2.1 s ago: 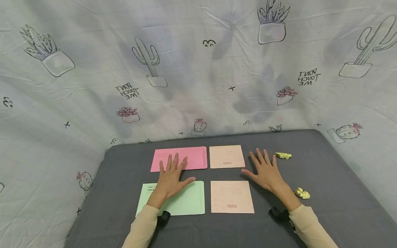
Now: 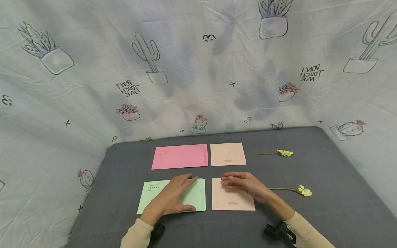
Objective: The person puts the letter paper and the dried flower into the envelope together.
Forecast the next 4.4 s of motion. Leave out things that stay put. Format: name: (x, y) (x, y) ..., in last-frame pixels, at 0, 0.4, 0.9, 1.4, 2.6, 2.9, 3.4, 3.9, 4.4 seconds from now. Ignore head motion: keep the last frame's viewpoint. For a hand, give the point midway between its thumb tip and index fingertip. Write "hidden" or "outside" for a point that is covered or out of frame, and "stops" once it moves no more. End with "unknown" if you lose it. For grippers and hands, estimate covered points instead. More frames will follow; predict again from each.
peach letter paper: (233, 194) (233, 194) (233, 194) (233, 194) (233, 194) (233, 194) (233, 194) (233, 192) (228, 186)
right hand: (225, 178) (213, 185) (204, 193) (202, 194) (226, 182) (242, 181) (245, 185) (248, 187) (243, 179)

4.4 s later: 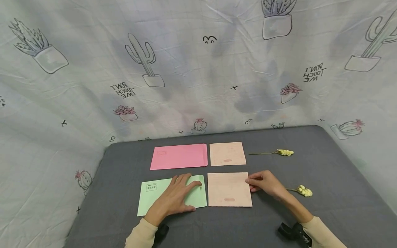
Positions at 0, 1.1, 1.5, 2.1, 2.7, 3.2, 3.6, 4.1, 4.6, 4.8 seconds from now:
peach letter paper: (229, 189) (221, 191) (216, 190) (214, 189) (211, 190) (209, 190) (207, 191) stops
right hand: (244, 183) (234, 185) (231, 183) (229, 180) (227, 180) (225, 183) (223, 186) (220, 189) (213, 191) (212, 192)

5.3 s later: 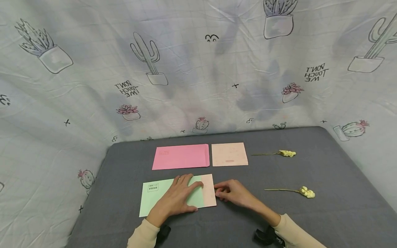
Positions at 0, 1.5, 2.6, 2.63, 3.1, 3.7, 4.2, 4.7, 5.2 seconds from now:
yellow dried flower: (305, 192) (305, 192) (305, 192) (305, 192) (305, 192) (306, 189) (301, 191) (286, 182) (271, 181)
right hand: (213, 193) (204, 199) (227, 185) (229, 184) (268, 177) (299, 189) (299, 195) (285, 185) (269, 183)

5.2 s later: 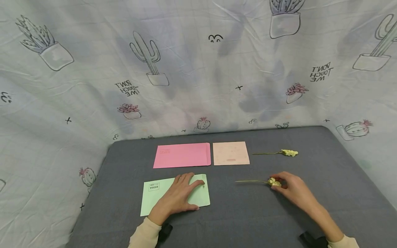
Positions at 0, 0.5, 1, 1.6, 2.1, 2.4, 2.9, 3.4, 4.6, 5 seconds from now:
yellow dried flower: (273, 182) (257, 182) (248, 183) (239, 182) (237, 180) (239, 179) (233, 179) (230, 179) (221, 180) (222, 181)
right hand: (270, 184) (254, 185) (245, 185) (236, 184) (235, 183) (237, 181) (230, 182) (227, 182) (217, 184) (224, 183)

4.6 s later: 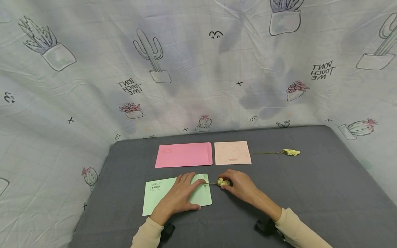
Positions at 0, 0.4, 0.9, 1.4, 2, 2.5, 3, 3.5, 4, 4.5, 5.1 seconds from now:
yellow dried flower: (222, 182) (223, 183) (218, 184) (212, 186) (210, 186) (208, 186) (207, 186) (207, 185) (206, 186) hidden hidden
right hand: (218, 185) (225, 184) (223, 185) (214, 188) (209, 187) (205, 186) (212, 184) (208, 186) (205, 188) (207, 189) (220, 175)

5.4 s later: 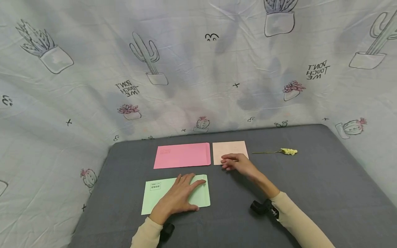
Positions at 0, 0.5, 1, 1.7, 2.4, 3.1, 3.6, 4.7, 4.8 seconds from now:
left hand: (201, 197) (202, 162) (202, 157) (203, 161) stops
right hand: (222, 160) (214, 149) (206, 151) (206, 156) (234, 145) (239, 146) (246, 147) (238, 149) (238, 149)

